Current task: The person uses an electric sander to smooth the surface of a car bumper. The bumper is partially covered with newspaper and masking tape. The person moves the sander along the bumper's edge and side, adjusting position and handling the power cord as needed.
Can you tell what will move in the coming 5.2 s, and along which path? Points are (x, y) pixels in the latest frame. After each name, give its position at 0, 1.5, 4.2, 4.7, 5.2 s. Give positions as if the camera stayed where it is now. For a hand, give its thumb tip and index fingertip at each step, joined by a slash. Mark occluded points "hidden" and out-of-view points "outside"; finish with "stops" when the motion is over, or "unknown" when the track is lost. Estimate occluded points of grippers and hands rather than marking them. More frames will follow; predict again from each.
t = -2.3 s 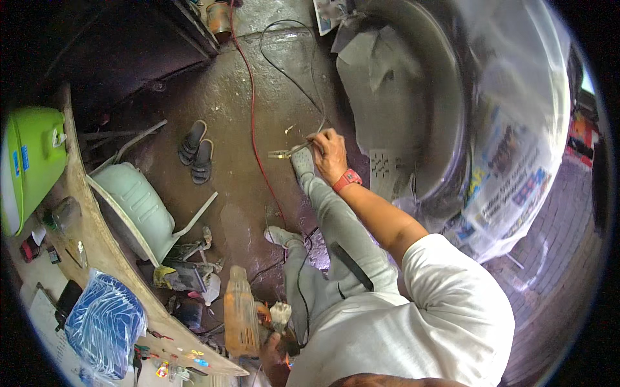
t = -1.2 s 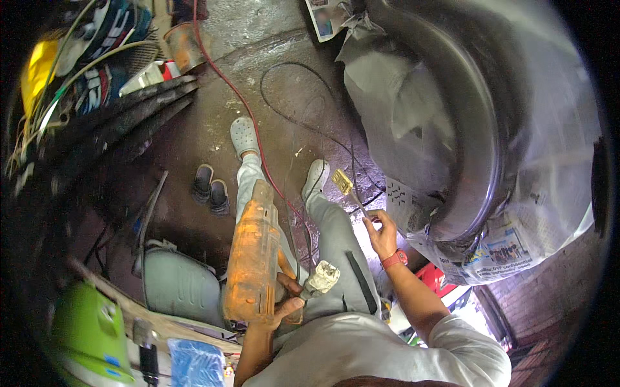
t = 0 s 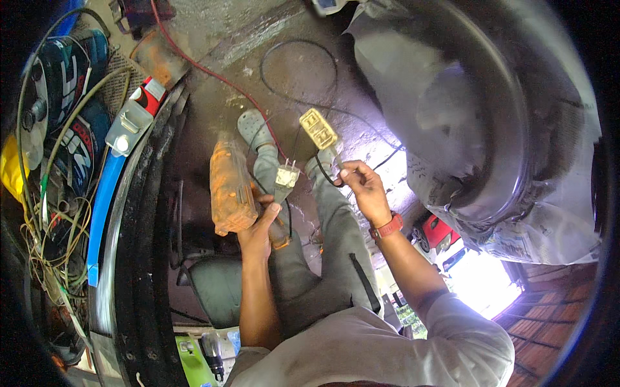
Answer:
orange heat gun: (232, 189) (371, 319) (487, 207) (494, 200) (514, 188)
cream extension socket with black cable: (318, 129) (439, 269) hidden hidden hidden
black heat gun power cord with white plug: (289, 208) (368, 288) (482, 210) (491, 204) (512, 190)
left hand: (276, 207)/(255, 189) (354, 312)/(352, 303) (482, 216)/(481, 214) (491, 208)/(489, 206) (511, 194)/(510, 191)
right hand: (343, 174)/(340, 170) (423, 291)/(422, 287) unknown

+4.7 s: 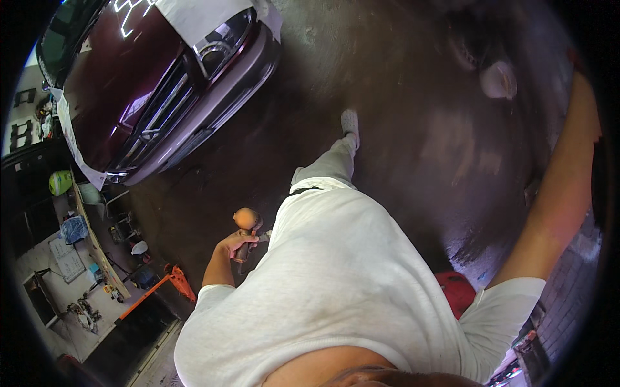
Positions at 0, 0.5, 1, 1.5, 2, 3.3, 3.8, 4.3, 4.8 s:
orange heat gun: (247, 221) (280, 163) (361, 139) (353, 81) (360, 39) (339, 6) (354, 5) stops
cream extension socket with black cable: hidden hidden outside outside (319, 3) (304, 6) (304, 6) (305, 11) (304, 11)
black heat gun power cord with white plug: (263, 237) (306, 182) (383, 153) (381, 88) (400, 49) (323, 2) (324, 31) stops
left hand: (256, 246)/(252, 241) (300, 187)/(293, 181) (389, 150)/(375, 148) (382, 77)/(371, 87) (382, 23)/(368, 40) outside/(345, 4) (358, 2)/(352, 6) stops

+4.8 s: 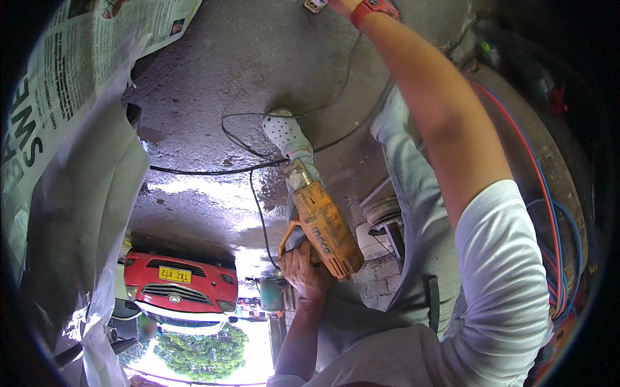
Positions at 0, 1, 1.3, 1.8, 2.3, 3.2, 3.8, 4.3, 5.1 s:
orange heat gun: (325, 224) (337, 222) (458, 280) hidden hidden hidden hidden hidden hidden
cream extension socket with black cable: (314, 5) outside stops
black heat gun power cord with white plug: (251, 169) (256, 170) (256, 170) (335, 231) (300, 222) (338, 199) (344, 172) (353, 203) (355, 185)
left hand: (320, 249)/(310, 239) (352, 254)/(325, 240) (434, 357)/(410, 297) (404, 364)/(383, 340) (347, 336)/(326, 315) outside outside/(477, 366) outside/(479, 376) (432, 335)/(421, 310)
right hand: outside (374, 208)/(374, 182) (417, 324)/(420, 273) unknown

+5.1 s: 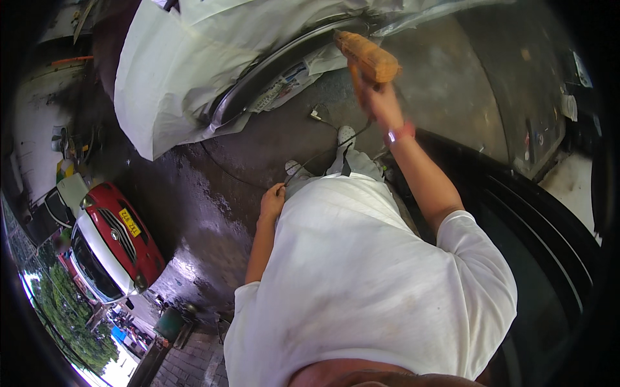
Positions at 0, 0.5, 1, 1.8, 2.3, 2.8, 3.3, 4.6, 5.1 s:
orange heat gun: (368, 58) (256, 133) (235, 160) (362, 85) (280, 122) (224, 148) (286, 98) (403, 52) (387, 60)
black heat gun power cord with white plug: (285, 185) (264, 202) (259, 220) (268, 193) (268, 201) (261, 220) (260, 201) (318, 143) (343, 129)
left hand: (283, 188)/(283, 184) (260, 206)/(261, 202) (255, 222)/(256, 219) (264, 198)/(267, 194) (264, 204)/(267, 200) (256, 222)/(258, 217) (256, 206)/(260, 201) (312, 158)/(310, 148) (336, 151)/(333, 135)
right hand: (360, 80)/(365, 75) (267, 154)/(269, 137) (247, 173)/(248, 158) (345, 102)/(356, 96) (285, 144)/(293, 125) (232, 167)/(236, 149) (284, 122)/(292, 112) (397, 54)/(392, 58) (380, 64)/(382, 66)

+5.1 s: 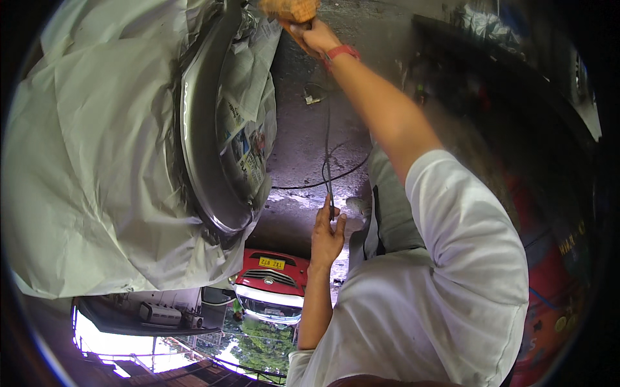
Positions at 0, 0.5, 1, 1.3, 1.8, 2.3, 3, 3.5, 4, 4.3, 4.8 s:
orange heat gun: (291, 9) outside outside outside outside (290, 6) (292, 3) (285, 4) (266, 19) (236, 81) (277, 239)
black heat gun power cord with white plug: (329, 195) (333, 168) (344, 162) (346, 159) (343, 147) (353, 172) (347, 187) (347, 183) (350, 197) (343, 214) (332, 231)
left hand: (344, 216)/(329, 196) (345, 193)/(331, 170) (356, 190)/(341, 163) (357, 188)/(342, 160) (361, 177)/(338, 147) (363, 197)/(350, 174) (352, 204)/(346, 190) (355, 202)/(344, 182) (352, 216)/(347, 202) (344, 224)/(341, 215) (332, 236)/(330, 230)
right hand: (289, 28)/(297, 19) (289, 14)/(296, 4) (286, 9)/outside (279, 1)/outside outside (293, 22)/(299, 16) (285, 15)/(292, 12) (278, 7)/outside (278, 41)/(284, 19) (264, 104)/(266, 75) (297, 238)/(286, 231)

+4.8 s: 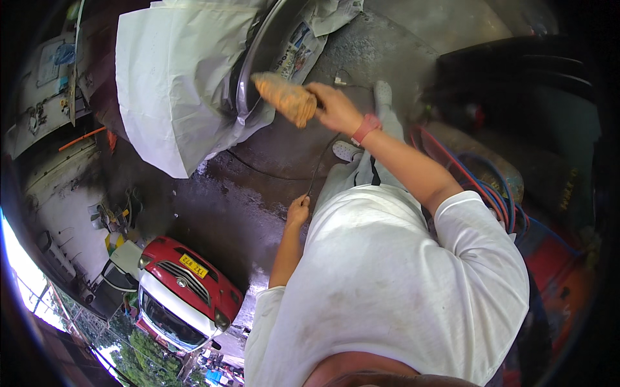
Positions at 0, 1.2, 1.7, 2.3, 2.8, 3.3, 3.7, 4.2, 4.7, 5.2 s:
orange heat gun: (286, 98) outside outside outside outside outside outside outside outside outside
black heat gun power cord with white plug: (308, 193) (345, 125) (358, 96) (341, 98) (390, 41) outside (401, 10) (402, 23) (408, 22) (410, 23)
left hand: (307, 198)/(305, 194) (351, 130)/(344, 127) (363, 103)/(353, 102) (343, 100)/(338, 101) (393, 42)/(387, 44) outside (408, 13)/(398, 11) (409, 23)/(398, 25) (412, 21)/(405, 23) (412, 20)/(406, 22)
right hand: (309, 107)/(304, 91) (374, 4)/(380, 8) outside outside outside outside outside outside outside (385, 7)/(380, 1)

